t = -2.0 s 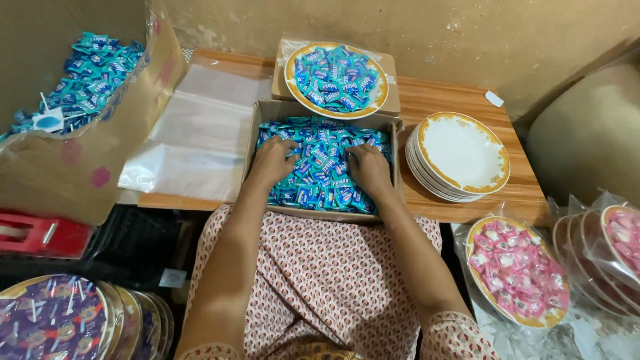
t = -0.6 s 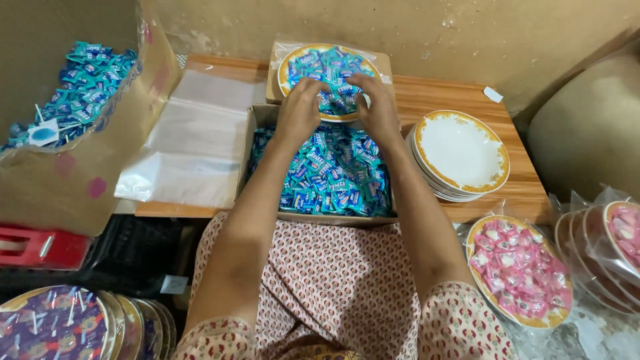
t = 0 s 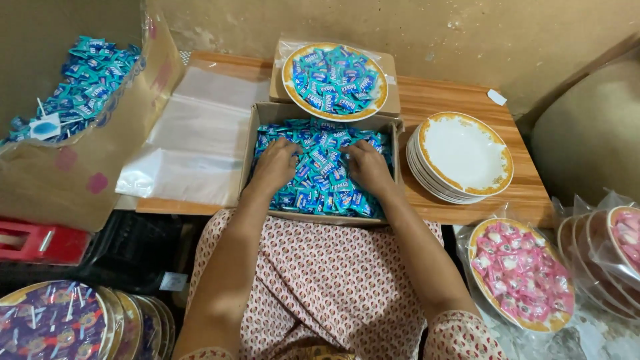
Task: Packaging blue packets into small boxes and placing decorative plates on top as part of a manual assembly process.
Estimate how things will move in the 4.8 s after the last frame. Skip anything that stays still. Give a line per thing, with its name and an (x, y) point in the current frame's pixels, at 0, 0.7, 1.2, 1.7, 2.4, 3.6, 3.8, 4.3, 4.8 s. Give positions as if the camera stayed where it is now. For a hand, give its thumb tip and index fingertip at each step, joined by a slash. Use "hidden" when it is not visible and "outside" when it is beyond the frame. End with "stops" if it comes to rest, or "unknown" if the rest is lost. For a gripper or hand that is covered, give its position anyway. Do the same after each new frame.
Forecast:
left hand: (296, 158)/(300, 153) (330, 95)/(334, 92) (323, 91)/(337, 81) (290, 142)/(299, 133) (290, 152)/(295, 141) (294, 129)/(306, 124) (319, 92)/(333, 82) (300, 159)/(298, 149) (296, 161)/(298, 149)
right hand: (352, 158)/(342, 151) (367, 91)/(360, 84) (357, 89)/(347, 81) (324, 101)/(321, 86) (361, 126)/(350, 126) (363, 132)/(358, 120) (364, 96)/(356, 86) (351, 160)/(345, 149) (358, 157)/(349, 148)

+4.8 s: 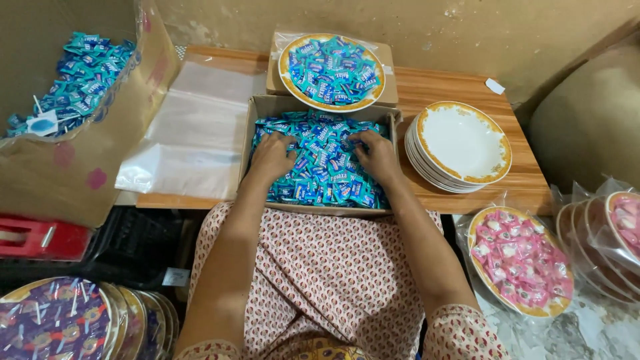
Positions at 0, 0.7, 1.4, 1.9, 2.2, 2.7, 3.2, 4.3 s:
left hand: (293, 153)/(296, 141) (312, 76)/(323, 70) (294, 151)/(301, 146) (281, 126)/(292, 120) (315, 81)/(330, 71) (292, 137)/(298, 129) (299, 152)/(304, 143) (302, 94)/(309, 83)
right hand: (356, 147)/(347, 139) (359, 89)/(348, 78) (346, 150)/(338, 141) (353, 135)/(345, 129) (347, 89)/(343, 75) (341, 83)/(329, 75) (349, 149)/(342, 144) (367, 90)/(357, 91)

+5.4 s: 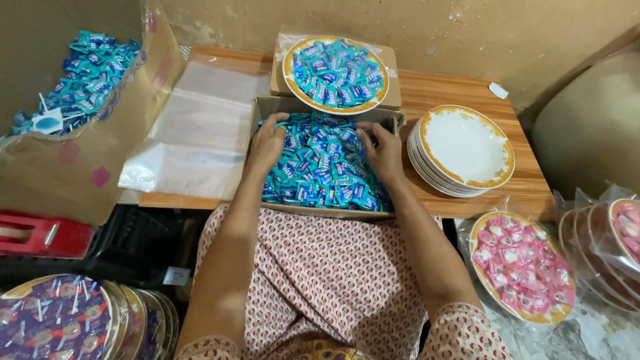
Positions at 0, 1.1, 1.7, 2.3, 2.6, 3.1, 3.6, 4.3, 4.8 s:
gold-rimmed plate of blue candy packets: (336, 74) (338, 74) (330, 103) (329, 107) (329, 100) (335, 97) (338, 98) (334, 98) (342, 75)
clear plastic bag: (335, 63) (336, 63) (325, 92) (328, 94) (329, 91) (333, 90) (335, 93) (333, 96) (336, 89)
left hand: (282, 130)/(290, 116) (290, 63)/(284, 58) (286, 84)/(268, 69) (286, 96)/(284, 91) (286, 90)/(299, 104) (286, 90)/(297, 100) (288, 115)/(275, 83) (282, 113)/(265, 86) (283, 126)/(278, 97)
right hand: (357, 132)/(356, 126) (372, 92)/(376, 88) (369, 121)/(371, 115) (368, 129)/(374, 124) (365, 124)/(370, 119) (372, 115)/(377, 107) (374, 122)/(385, 110) (372, 125)/(383, 112) (368, 104)/(391, 96)

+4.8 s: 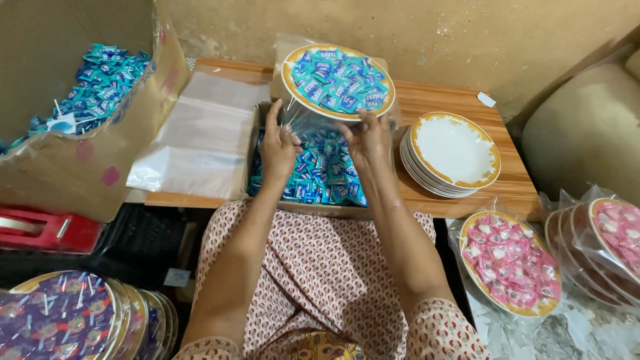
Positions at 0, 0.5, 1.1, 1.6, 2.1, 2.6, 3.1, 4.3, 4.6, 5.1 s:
gold-rimmed plate of blue candy packets: (338, 82) (348, 78) (339, 82) (334, 74) (334, 74) (334, 74) (337, 78) (349, 86) (365, 108) (397, 119)
clear plastic bag: (333, 95) (345, 103) (340, 114) (334, 103) (341, 102) (337, 112) (338, 111) (345, 89) (360, 104) (389, 117)
left hand: (283, 129)/(279, 102) (295, 150)/(305, 144) (278, 173)/(283, 171) (287, 169)/(286, 160) (303, 100)/(286, 105) (296, 99)/(284, 94) (301, 85)/(294, 84) (325, 104)/(314, 102) (342, 125)/(324, 118) (346, 110)/(363, 108)
right hand: (362, 109)/(385, 102) (367, 105)/(390, 99) (357, 105)/(378, 98) (348, 159)/(352, 136) (386, 96)/(396, 101) (385, 108)/(395, 99) (372, 93)/(379, 94) (420, 114)/(397, 97) (435, 124)/(402, 101) (451, 147)/(430, 120)

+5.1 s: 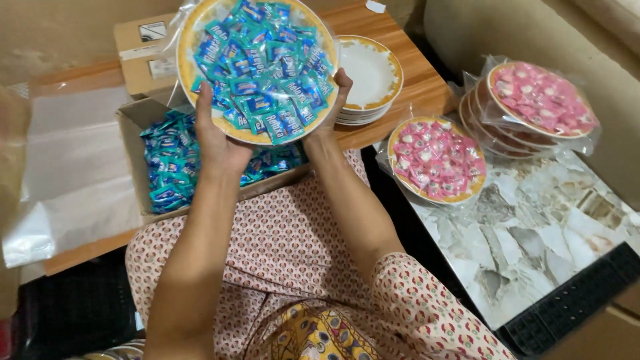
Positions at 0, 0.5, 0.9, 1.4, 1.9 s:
gold-rimmed plate of blue candy packets: (258, 66) (362, 95) (435, 136) (455, 150) (450, 149)
clear plastic bag: (255, 66) (355, 93) (434, 134) (453, 150) (447, 149)
left hand: (198, 77)/(227, 66) (307, 83)/(319, 81) (390, 118)/(392, 115) (424, 140)/(412, 124) (373, 113)/(374, 95)
right hand: (340, 72)/(309, 50) (413, 64)/(389, 70) (477, 123)/(474, 121) (494, 145)/(500, 138) (494, 120)/(493, 110)

